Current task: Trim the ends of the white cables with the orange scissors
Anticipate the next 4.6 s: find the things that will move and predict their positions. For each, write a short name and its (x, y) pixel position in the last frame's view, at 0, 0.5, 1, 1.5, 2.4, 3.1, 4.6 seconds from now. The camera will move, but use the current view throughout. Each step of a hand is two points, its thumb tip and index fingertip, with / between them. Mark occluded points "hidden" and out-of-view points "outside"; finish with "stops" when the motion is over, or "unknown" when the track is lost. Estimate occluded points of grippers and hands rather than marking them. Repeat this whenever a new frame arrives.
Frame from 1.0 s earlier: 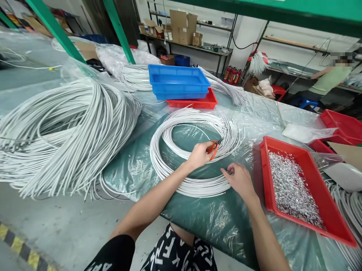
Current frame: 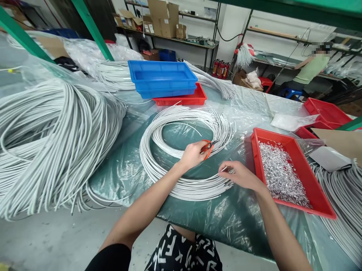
orange-handled scissors: (209, 148) (205, 148) (209, 158) (208, 163) (207, 168) stops
single white cable: (223, 172) (216, 170) (226, 165) (224, 167) (221, 167) stops
left hand: (207, 150)/(207, 152) (205, 148)/(204, 151) (215, 160)/(210, 162) (213, 165)/(205, 166) (208, 171)/(202, 173) stops
right hand: (217, 173)/(219, 175) (218, 163)/(215, 165) (227, 163)/(222, 169) (225, 163)/(220, 170) (222, 164)/(217, 171) stops

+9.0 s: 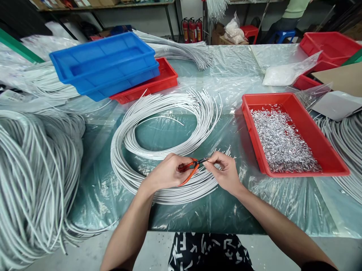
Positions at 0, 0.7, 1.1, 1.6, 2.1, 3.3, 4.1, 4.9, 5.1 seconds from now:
orange-handled scissors: (192, 166) (191, 166) (191, 166) (191, 167) (191, 166) (191, 165) (192, 166) (190, 164) (186, 160)
left hand: (193, 171)/(186, 175) (192, 169)/(187, 174) (193, 170)/(188, 174) (193, 171)/(190, 176) (197, 171)/(192, 175) (196, 169)/(191, 174) (194, 170)/(188, 176) (196, 168)/(190, 171) (197, 163)/(195, 161)
right hand: (205, 161)/(211, 168) (206, 161)/(209, 166) (205, 161)/(208, 166) (205, 161)/(207, 165) (205, 161)/(205, 162) (205, 159)/(204, 164) (206, 160)/(210, 165) (207, 158)/(207, 160) (206, 161)/(204, 163)

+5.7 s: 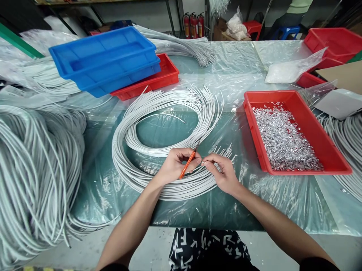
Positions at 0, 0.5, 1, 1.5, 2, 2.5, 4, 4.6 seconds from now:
orange-handled scissors: (191, 159) (188, 170) (188, 181) (189, 182) (189, 181) (187, 182) (188, 183) (184, 178)
single white cable: (203, 162) (198, 170) (197, 179) (198, 180) (197, 178) (196, 179) (198, 182) (196, 176)
left hand: (205, 164)/(200, 165) (197, 176)/(192, 178) (191, 188)/(188, 192) (186, 187)/(184, 191) (191, 188)/(191, 189) (193, 188)/(190, 189) (190, 189)/(187, 192) (197, 181)/(185, 186)
right hand: (205, 161)/(202, 167) (198, 169)/(199, 177) (196, 182)/(198, 190) (199, 180)/(198, 188) (196, 180)/(197, 188) (195, 183)/(197, 189) (195, 185)/(201, 189) (195, 177)/(199, 181)

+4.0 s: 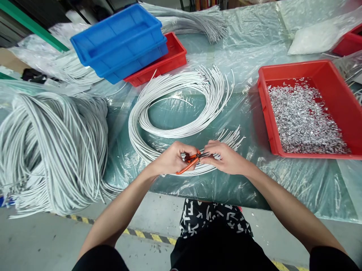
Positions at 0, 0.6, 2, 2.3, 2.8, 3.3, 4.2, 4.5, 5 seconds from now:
orange-handled scissors: (193, 160) (188, 154) (190, 160) (191, 159) (191, 159) (191, 161) stops
single white cable: (201, 158) (200, 153) (203, 149) (202, 149) (203, 149) (204, 150) stops
left hand: (194, 165)/(192, 167) (201, 157)/(190, 162) (199, 162)/(185, 169) (199, 162)/(188, 168) (199, 162)/(191, 168) (199, 164)/(188, 170) (194, 165)/(183, 169) (196, 166)/(182, 170) (198, 167)/(183, 172)
right hand: (198, 161)/(204, 165) (199, 153)/(203, 158) (205, 146)/(203, 153) (205, 147)/(202, 154) (204, 147)/(201, 155) (204, 151)/(206, 158) (206, 151)/(207, 158) (205, 151)/(204, 158) (205, 152)/(202, 158)

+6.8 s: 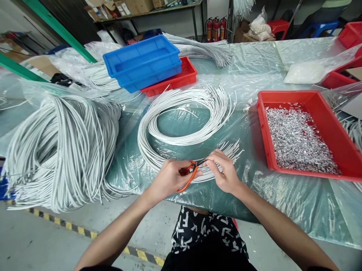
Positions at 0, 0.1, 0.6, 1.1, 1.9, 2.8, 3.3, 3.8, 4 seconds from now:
orange-handled scissors: (192, 169) (193, 169) (185, 165) (191, 169) (191, 180) (190, 179) (189, 175) (189, 148) (190, 148)
single white cable: (205, 161) (206, 161) (202, 160) (201, 166) (200, 174) (198, 177) (197, 176) (202, 163) (205, 159)
left hand: (199, 174)/(183, 177) (199, 173)/(183, 177) (194, 167)/(190, 169) (196, 170)/(191, 176) (193, 179)/(195, 185) (192, 180)/(187, 185) (193, 179)/(188, 182) (193, 150)/(188, 153) (193, 150)/(188, 154)
right hand: (208, 160)/(205, 169) (208, 160)/(206, 169) (206, 161)/(206, 168) (202, 166)/(205, 176) (197, 175)/(208, 184) (195, 180)/(201, 184) (195, 179)/(198, 184) (203, 163)/(204, 168) (206, 155)/(206, 161)

